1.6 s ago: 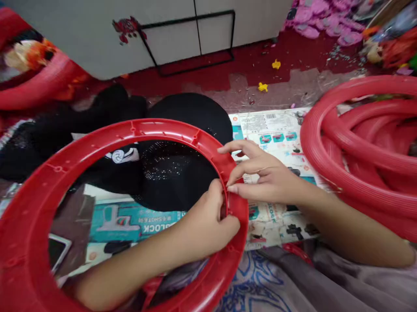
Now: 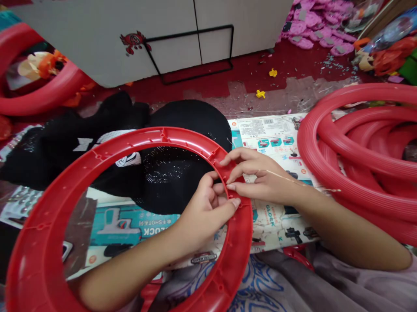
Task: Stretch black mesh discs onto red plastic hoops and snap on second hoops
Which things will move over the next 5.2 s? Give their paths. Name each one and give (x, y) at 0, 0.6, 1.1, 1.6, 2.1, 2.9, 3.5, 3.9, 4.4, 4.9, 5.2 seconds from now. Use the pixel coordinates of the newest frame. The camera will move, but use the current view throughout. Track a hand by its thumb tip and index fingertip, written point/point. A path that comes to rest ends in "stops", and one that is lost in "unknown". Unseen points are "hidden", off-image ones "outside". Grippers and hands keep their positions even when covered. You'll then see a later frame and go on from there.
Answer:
red plastic hoop: (130, 225) (129, 225) (132, 227) (131, 229) (133, 228) (146, 224) (149, 218) (155, 218) (142, 224) (146, 223) (147, 225)
thin wire light string: (280, 177) (286, 182) (286, 179) (283, 183) (287, 184) (294, 197) (289, 189) (288, 175) (284, 162) (282, 170) (286, 180)
left hand: (243, 197)/(230, 176) (240, 215)/(236, 199) (248, 223)/(241, 202) (250, 231)/(243, 202) (249, 233)/(245, 202) (247, 230)/(246, 205) (248, 226)/(247, 199) (252, 213)/(248, 191) (240, 218)/(235, 192) (251, 232)/(243, 201) (248, 238)/(245, 205)
right hand: (231, 184)/(230, 188) (231, 192)/(230, 195) (235, 192)/(234, 194) (239, 201)/(238, 200) (236, 198)/(239, 197) (242, 198)/(248, 202) (239, 194)/(244, 196) (242, 187)/(243, 192) (235, 185)/(234, 188) (237, 188)/(237, 192) (239, 192)/(241, 196)

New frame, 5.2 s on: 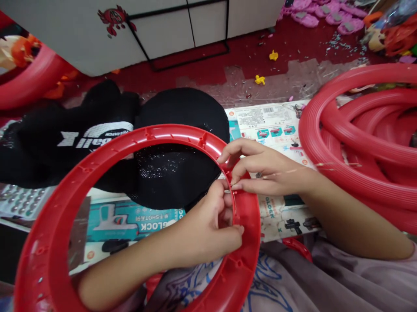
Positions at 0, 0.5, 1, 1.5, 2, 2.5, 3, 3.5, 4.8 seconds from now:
red plastic hoop: (138, 223) (138, 228) (131, 228) (130, 225) (133, 224) (138, 223) (129, 224) stops
thin wire light string: (287, 172) (284, 183) (281, 179) (269, 154) (287, 166) (281, 165) (280, 166) hidden (274, 169)
left hand: (247, 232)/(243, 199) (249, 234)/(243, 192) (238, 208)/(234, 189) (239, 224)/(238, 188) (243, 232)/(248, 197) (249, 228)/(246, 191) (242, 209)/(236, 182) (245, 225)/(244, 188) (240, 228)/(241, 188)

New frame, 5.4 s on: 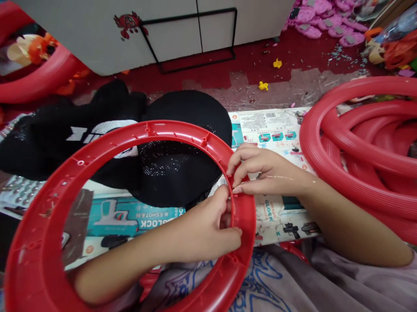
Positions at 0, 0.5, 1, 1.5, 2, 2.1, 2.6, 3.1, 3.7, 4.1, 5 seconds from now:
red plastic hoop: (130, 220) (126, 220) (129, 224) (128, 223) (128, 227) (129, 226) (131, 226) (133, 228) (132, 230) (131, 231) (132, 217)
thin wire light string: (274, 177) (273, 174) (275, 180) (288, 180) (281, 175) (281, 175) (283, 174) (287, 186) (285, 195) (284, 197) (286, 188)
left hand: (244, 233)/(248, 189) (238, 214)/(237, 189) (238, 226)/(240, 190) (239, 227)/(243, 189) (242, 227)/(249, 180) (242, 227)/(250, 180) (242, 232)/(249, 187) (239, 235)/(247, 199) (243, 238)/(252, 203) (241, 238)/(250, 202) (246, 195)/(240, 181)
right hand: (233, 191)/(236, 192) (231, 187)/(231, 188) (233, 185)/(232, 190) (237, 188)/(238, 192) (236, 189)/(234, 196) (235, 189)/(235, 198) (237, 193)/(239, 197) (242, 191)/(240, 196) (242, 193)/(240, 196) (239, 195)/(240, 199) (237, 183)/(235, 189)

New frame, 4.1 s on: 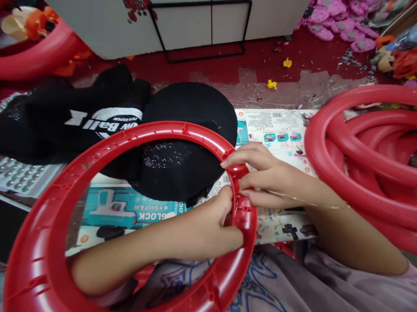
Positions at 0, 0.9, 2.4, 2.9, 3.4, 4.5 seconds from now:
red plastic hoop: (131, 221) (135, 207) (123, 214) (125, 214) (125, 211) (123, 219)
thin wire light string: (290, 197) (293, 188) (282, 178) (283, 174) (288, 173) hidden
left hand: (243, 235)/(252, 200) (252, 192)/(245, 178) (247, 200)/(241, 177) (241, 224)/(244, 188) (255, 226)/(253, 185) (239, 227)/(245, 189)
right hand: (244, 192)/(244, 196) (242, 180)/(240, 186) (235, 185)/(232, 188) (236, 184)/(238, 184) (241, 182)/(241, 184) (240, 186)/(238, 189)

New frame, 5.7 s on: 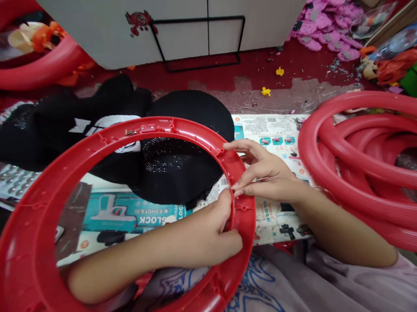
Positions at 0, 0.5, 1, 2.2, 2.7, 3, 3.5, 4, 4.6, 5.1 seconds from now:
red plastic hoop: (126, 218) (134, 214) (135, 210) (139, 206) (134, 205) (134, 207) (136, 207) (136, 210) (133, 212) (140, 210)
thin wire light string: (277, 179) (277, 172) (280, 180) (290, 172) (280, 178) (286, 168) (285, 167) (282, 183) (277, 180) (239, 182)
right hand: (236, 196)/(234, 196) (238, 192)/(241, 195) (234, 196)/(235, 200) (234, 186)/(235, 188) (232, 187)/(232, 187) (233, 188)/(234, 187) (232, 192)/(234, 190) (234, 193)/(236, 195) (233, 188)/(234, 188) (238, 180)/(238, 183)

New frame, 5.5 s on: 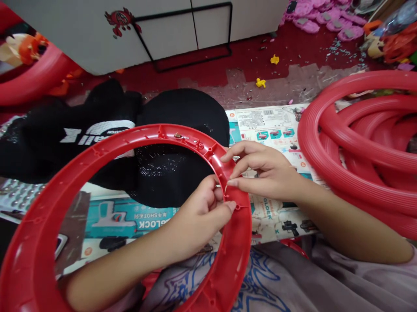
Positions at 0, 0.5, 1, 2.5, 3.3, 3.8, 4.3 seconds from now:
left hand: (238, 198)/(236, 182) (235, 213)/(240, 195) (250, 207)/(246, 188) (238, 225)/(244, 220) (236, 217)/(240, 210) (238, 225)/(244, 215) (242, 230)/(250, 217)
right hand: (231, 181)/(233, 184) (231, 183)/(232, 185) (231, 181)/(231, 184) (234, 191)/(237, 192) (232, 191)/(231, 197) (232, 193)/(233, 192) (237, 194)/(236, 194)

